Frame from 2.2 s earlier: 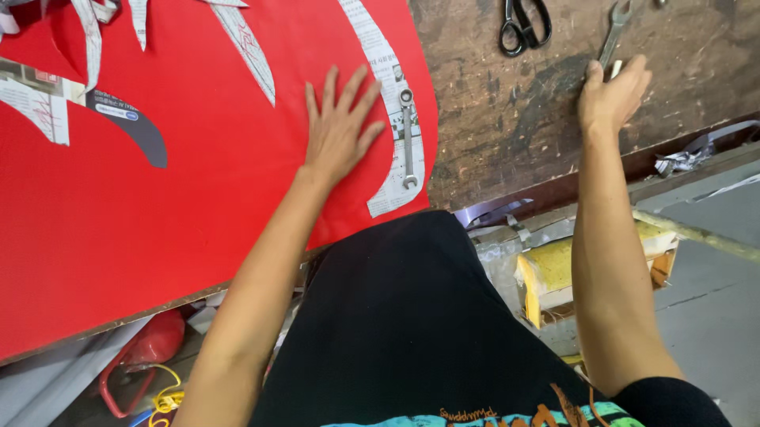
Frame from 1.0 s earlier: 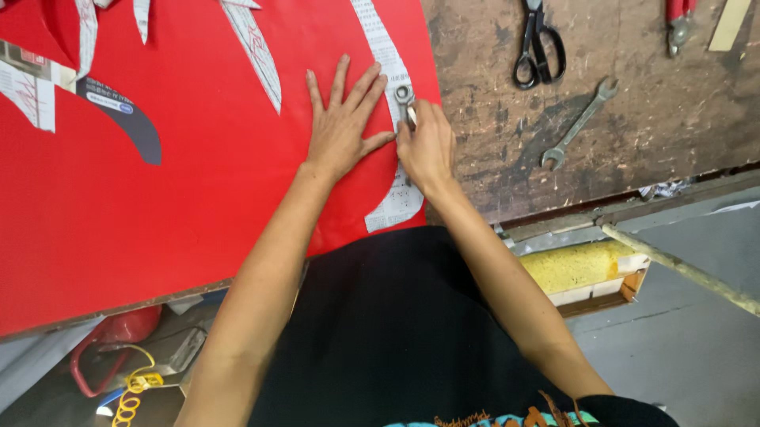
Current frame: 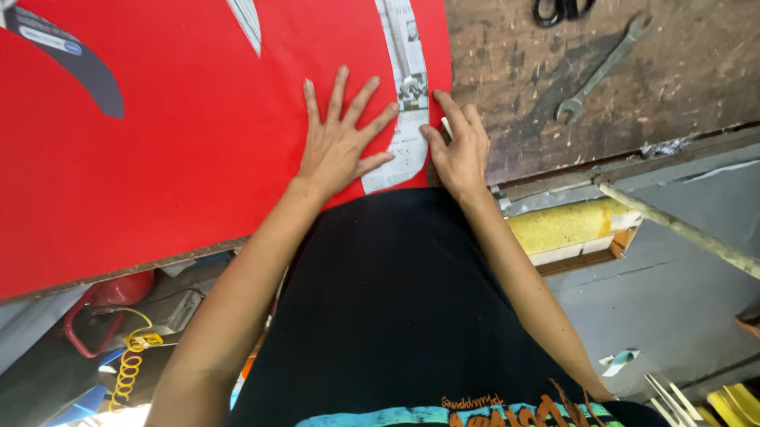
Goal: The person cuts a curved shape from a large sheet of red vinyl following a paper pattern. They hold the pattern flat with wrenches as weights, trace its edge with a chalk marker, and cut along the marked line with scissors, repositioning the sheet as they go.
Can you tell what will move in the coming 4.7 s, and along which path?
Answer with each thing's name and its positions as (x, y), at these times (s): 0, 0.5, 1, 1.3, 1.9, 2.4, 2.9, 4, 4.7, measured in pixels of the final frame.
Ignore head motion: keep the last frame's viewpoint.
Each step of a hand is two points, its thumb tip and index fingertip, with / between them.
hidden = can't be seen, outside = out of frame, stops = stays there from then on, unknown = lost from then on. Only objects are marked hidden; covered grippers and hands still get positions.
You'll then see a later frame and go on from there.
white chalk marker: (448, 127) (454, 143) (455, 143) (450, 140) (490, 136) (493, 139) (491, 140) (487, 140) (429, 154)
small dark open-end wrench: hidden hidden hidden hidden hidden hidden outside (410, 152) (409, 152)
left hand: (394, 158)/(397, 104) (389, 179)/(405, 120) (388, 181)/(406, 116) (386, 181)/(406, 116) (347, 107)/(345, 75) outside outside (419, 135)/(417, 122) (371, 176)/(393, 145)
right hand: (425, 129)/(440, 92) (428, 150)/(445, 109) (427, 154)/(448, 107) (425, 152)/(446, 108) (468, 123)/(476, 126) (473, 125)/(477, 136) (473, 127)/(477, 135) (469, 122)/(476, 129) (404, 156)/(424, 132)

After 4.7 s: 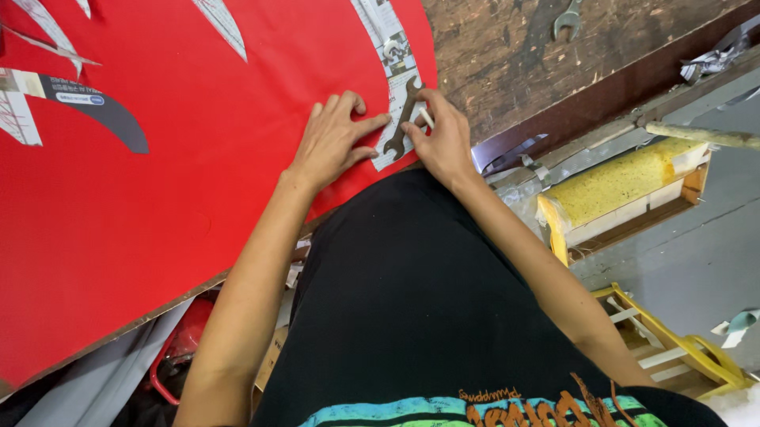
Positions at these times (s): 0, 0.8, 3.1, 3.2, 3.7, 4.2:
white chalk marker: (426, 117) (478, 97) hidden hidden hidden hidden
black-handled scissors: hidden hidden hidden (467, 102) (359, 290) (378, 269)
left hand: (374, 155)/(387, 117) (371, 159)/(386, 117) (374, 154)/(390, 132) (369, 160)/(383, 148) (349, 144)/(358, 134) (365, 128)/(379, 96)
right hand: (402, 127)/(416, 96) (454, 95)/(468, 77) unknown

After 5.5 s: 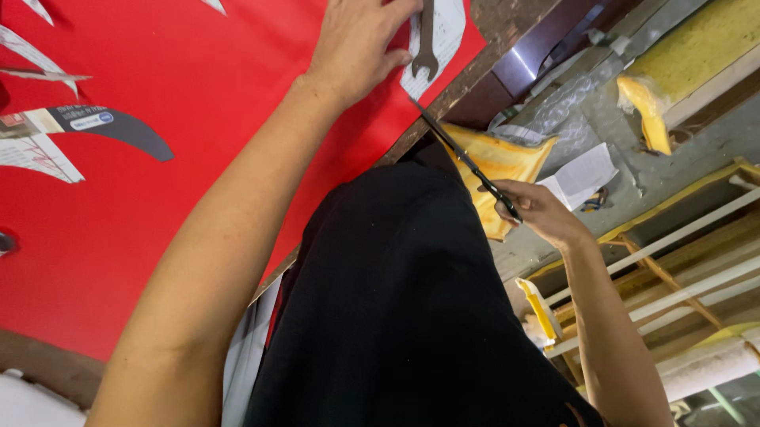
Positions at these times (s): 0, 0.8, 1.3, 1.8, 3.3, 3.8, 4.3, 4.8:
black-handled scissors: (465, 159) (455, 155) (432, 207) (369, 195) (371, 171) (377, 165) (387, 165) (394, 158)
left hand: (409, 56)/(416, 9) (406, 62)/(416, 13) (411, 74)/(427, 4) (413, 69)/outside (410, 76)/(444, 29) stops
right hand: (502, 208)/(486, 188) (492, 207)/(478, 184) (436, 251)/(427, 232) (355, 226)/(346, 205) (336, 206)/(335, 187) (342, 202)/(343, 183) (352, 202)/(354, 184) (360, 201)/(360, 183)

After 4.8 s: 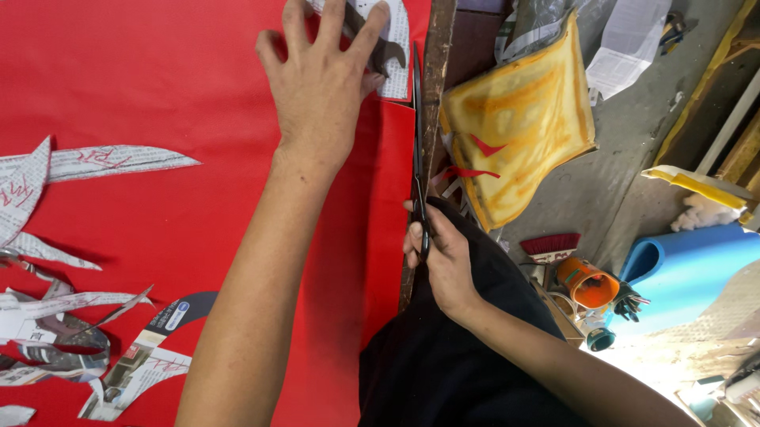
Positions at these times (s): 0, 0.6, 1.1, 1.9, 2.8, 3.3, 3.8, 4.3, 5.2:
black-handled scissors: (418, 160) (423, 143) (426, 132) (443, 117) (459, 90) (465, 77) (471, 68) (480, 53) (475, 19)
right hand: (415, 224)/(404, 206) (417, 212)/(409, 191) (425, 205)/(417, 185) (458, 187)/(445, 167) (491, 156)/(476, 142) (502, 144)/(486, 131) (510, 130)/(493, 118) (526, 108)/(506, 97) (548, 64)/(516, 55)

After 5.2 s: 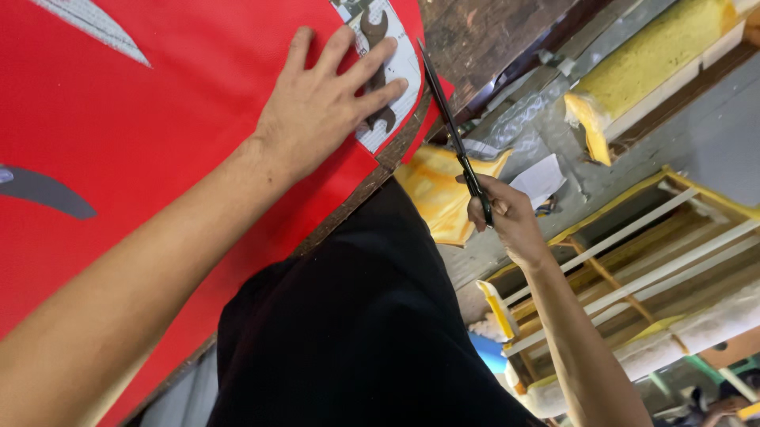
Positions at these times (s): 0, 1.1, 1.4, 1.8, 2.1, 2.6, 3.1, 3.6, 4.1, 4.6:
black-handled scissors: (456, 136) (457, 99) (459, 95) (454, 79) (449, 65) (437, 44) (430, 19) outside outside outside
left hand: (358, 113)/(399, 81) (359, 105)/(401, 75) (356, 109)/(402, 77) (358, 107)/(403, 77) (358, 108)/(404, 77) (358, 109)/(403, 75) (363, 113)/(405, 77) (362, 113)/(405, 75) (340, 88)/(364, 50) unknown
right hand: (475, 203)/(463, 180) (482, 165)/(471, 146) (485, 158)/(473, 140) (483, 145)/(470, 127) (479, 135)/(465, 119) (471, 115)/(457, 103) (468, 92)/(451, 79) (472, 67)/(454, 59) (470, 43)/(453, 36) (465, 23)/(448, 16)

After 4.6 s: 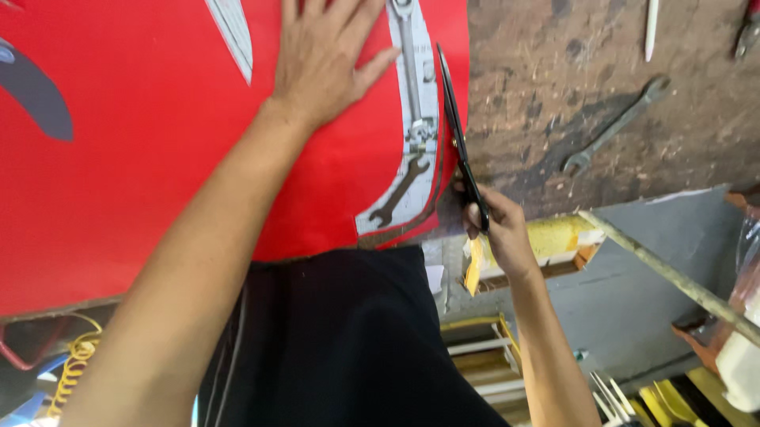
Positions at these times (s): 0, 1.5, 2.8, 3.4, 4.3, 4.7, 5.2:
black-handled scissors: (460, 142) (456, 93) (457, 86) (447, 70) (419, 19) outside outside
right hand: (467, 204)/(457, 186) (474, 162)/(462, 145) (470, 151)/(460, 135) (454, 139)/(445, 124) (418, 104)/(408, 89) (414, 82)/(406, 68) (412, 45)/(400, 36)

